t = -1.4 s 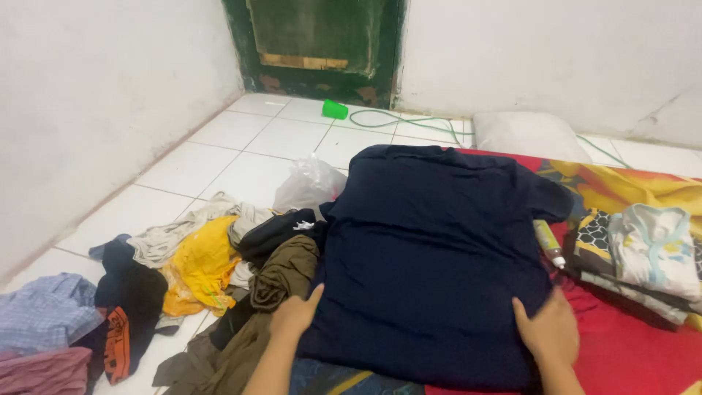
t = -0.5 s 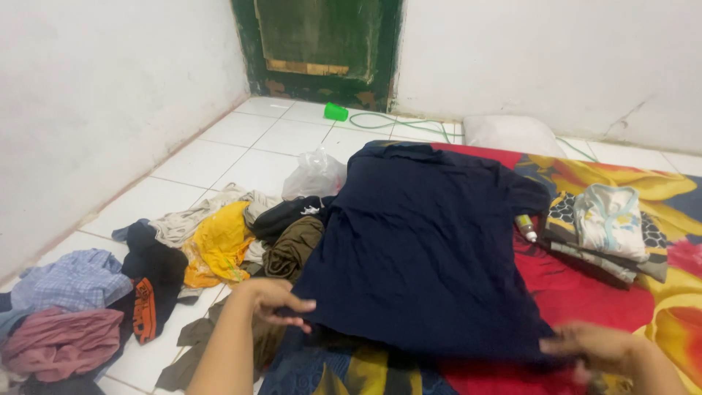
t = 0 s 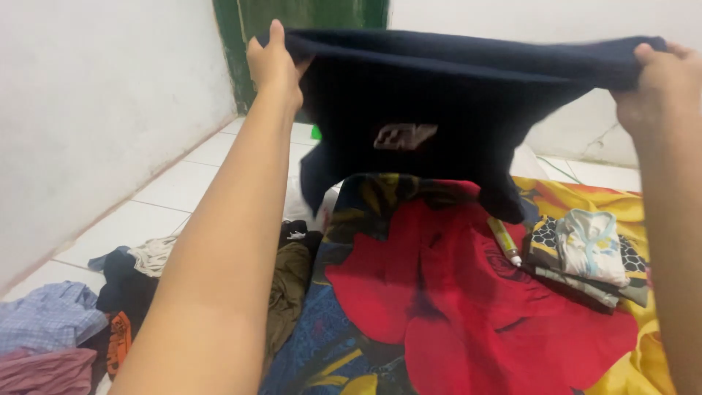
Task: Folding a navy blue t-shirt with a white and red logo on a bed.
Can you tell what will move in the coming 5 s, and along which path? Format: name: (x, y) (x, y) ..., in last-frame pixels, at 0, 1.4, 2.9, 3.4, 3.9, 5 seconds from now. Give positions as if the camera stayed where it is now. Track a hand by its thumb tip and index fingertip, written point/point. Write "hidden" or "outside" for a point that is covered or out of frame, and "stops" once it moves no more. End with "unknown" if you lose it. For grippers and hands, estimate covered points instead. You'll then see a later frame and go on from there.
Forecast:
navy blue t-shirt: (439, 110) (422, 255) (427, 117) (441, 244) (562, 207) (430, 167)
left hand: (278, 26)/(261, 37) (306, 292)/(305, 287) (188, 63)/(174, 37) (438, 148)/(427, 114) (348, 212)/(354, 195) (222, 169)/(274, 163)
right hand: (642, 48)/(655, 38) (517, 310)/(511, 307) unknown

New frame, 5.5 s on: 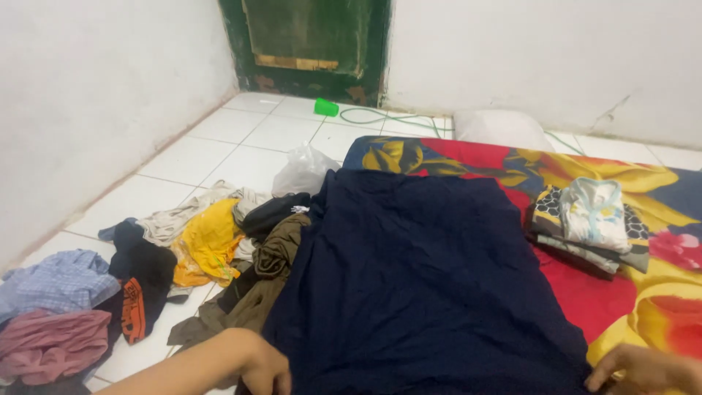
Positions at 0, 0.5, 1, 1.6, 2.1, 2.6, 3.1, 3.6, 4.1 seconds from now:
navy blue t-shirt: (422, 285) (421, 277) (423, 280) (425, 276) (429, 245) (431, 237) (427, 236) (426, 241) (431, 272)
left hand: (262, 393)/outside (392, 285)/(387, 260) (330, 265)/(319, 249) (373, 264)/(359, 238) (400, 225)/(394, 206) (396, 179)/(387, 164) (393, 167)/(381, 154) (324, 179)/(328, 168) (351, 265)/(326, 259)
right hand: (608, 394)/(601, 387) (409, 292)/(408, 268) (538, 292)/(545, 271) (484, 281)/(491, 258) (406, 231)/(402, 212) (471, 190)/(474, 175) (482, 175)/(471, 156) (522, 179)/(519, 170) (551, 275)/(541, 260)

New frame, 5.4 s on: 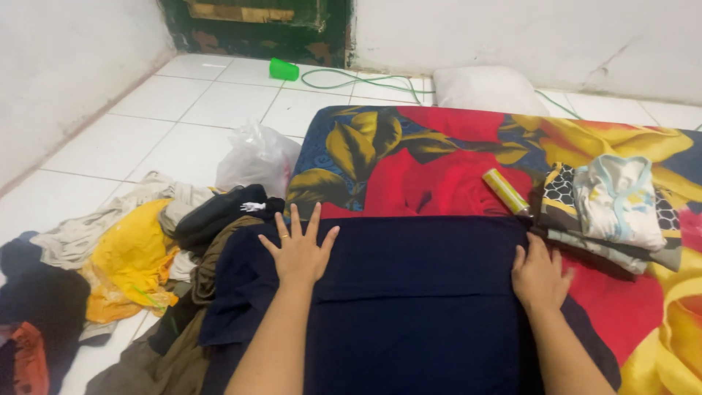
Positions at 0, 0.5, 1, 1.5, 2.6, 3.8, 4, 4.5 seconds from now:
navy blue t-shirt: (406, 305) (390, 305) (400, 313) (397, 318) (392, 301) (394, 315) (402, 321) (406, 331)
left hand: (337, 233)/(317, 205) (324, 261)/(322, 237) (249, 320)/(239, 279) (215, 339)/(229, 330) (237, 220)/(227, 222) (370, 250)/(360, 218) (380, 261)/(372, 229) (393, 317)/(377, 276)
right hand: (517, 249)/(532, 233) (402, 244)/(407, 222) (265, 313)/(264, 293) (305, 318)/(296, 308) (307, 245)/(315, 216) (532, 256)/(544, 241) (480, 279)/(483, 249) (502, 322)/(514, 289)

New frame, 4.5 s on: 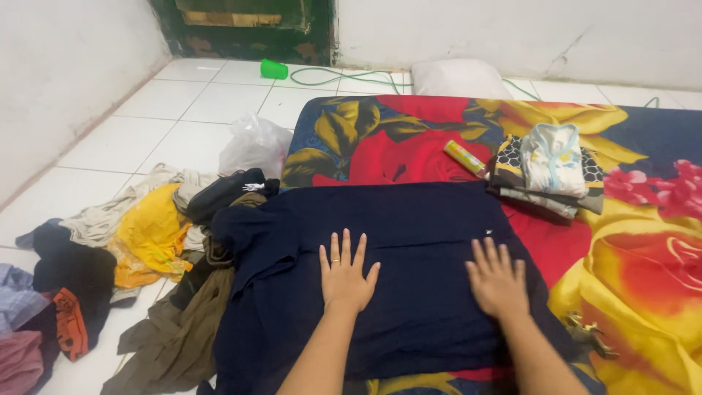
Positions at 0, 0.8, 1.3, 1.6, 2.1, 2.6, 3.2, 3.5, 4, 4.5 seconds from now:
navy blue t-shirt: (389, 280) (389, 284) (363, 259) (366, 242) (378, 226) (379, 243) (381, 242) (383, 250) stops
left hand: (377, 265)/(362, 234) (341, 231)/(333, 208) (274, 215)/(274, 193) (262, 182)/(264, 169) (373, 227)/(369, 202) (359, 297)/(363, 264) (324, 314)/(324, 310) (319, 318)/(319, 313) (316, 324)/(315, 321) (346, 288)/(343, 282)
right hand: (469, 267)/(477, 240) (460, 243)/(465, 223) (428, 204)/(424, 186) (434, 177)/(437, 167) (382, 224)/(391, 199) (497, 274)/(513, 246) (525, 301)/(536, 293) (531, 318)/(528, 306) (543, 318)/(546, 312) (532, 304)/(531, 265)

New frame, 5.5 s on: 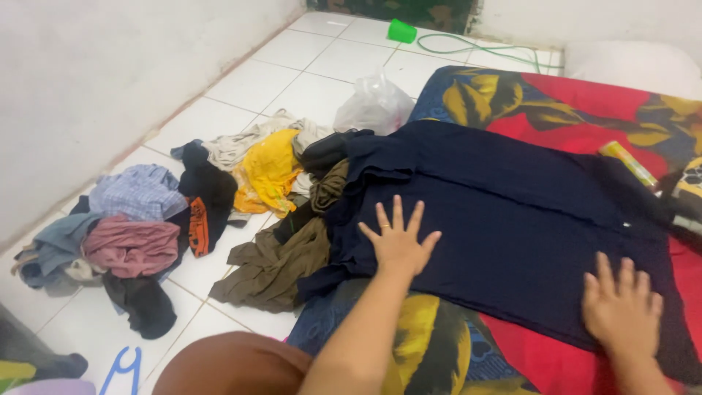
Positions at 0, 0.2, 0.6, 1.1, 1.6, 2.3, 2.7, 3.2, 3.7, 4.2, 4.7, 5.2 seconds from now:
navy blue t-shirt: (483, 233) (496, 233) (492, 238) (481, 248) (486, 239) (449, 210) (447, 211) (442, 207) (454, 209) (457, 212) (464, 216) (466, 229)
left hand: (436, 234)/(417, 201) (389, 253)/(365, 224) (346, 280)/(354, 259) (337, 298)/(352, 282) (351, 196)/(353, 160) (340, 195)/(337, 171) (330, 193)/(330, 177) (320, 194)/(331, 171) (332, 133)/(331, 142) (340, 140)/(337, 147) (348, 135)/(342, 127) (419, 219)/(412, 188)
right hand: (587, 279)/(601, 251) (605, 289)/(624, 267) (584, 353)/(581, 315) (638, 350)/(634, 350) (403, 204)/(392, 170) (380, 186)/(378, 175) (387, 189)/(381, 179) (387, 188)/(382, 179) (403, 135)/(408, 143) (402, 149)/(421, 152) (398, 151)/(423, 147) (407, 243)/(423, 207)

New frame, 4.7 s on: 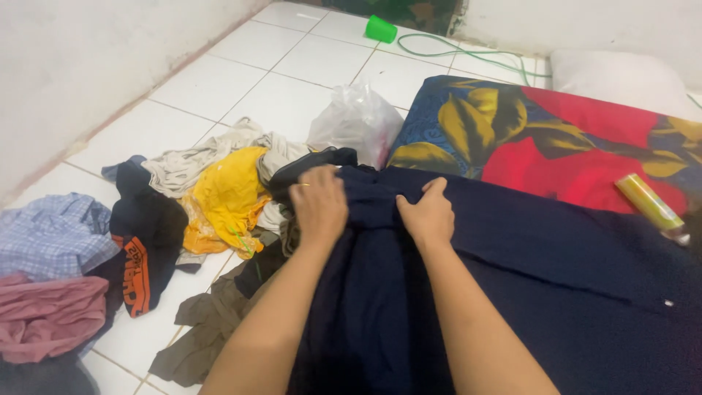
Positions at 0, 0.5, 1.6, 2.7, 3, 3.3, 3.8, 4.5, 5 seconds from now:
navy blue t-shirt: (488, 291) (501, 323) (485, 295) (493, 302) (488, 306) (511, 329) (492, 334) (510, 340) (517, 362)
left hand: (339, 181)/(332, 171) (436, 301)/(427, 259) (521, 240)/(514, 204) (524, 242)/(517, 206) (522, 241)/(515, 206) (518, 291)/(517, 252) (446, 346)/(432, 301) outside/(398, 373) outside/(346, 394)
right hand: (401, 200)/(431, 194) (424, 338)/(445, 293) (664, 257)/outside (619, 260)/(625, 233) (653, 277)/(667, 255) (609, 321)/(620, 288) outside/(678, 366) outside outside

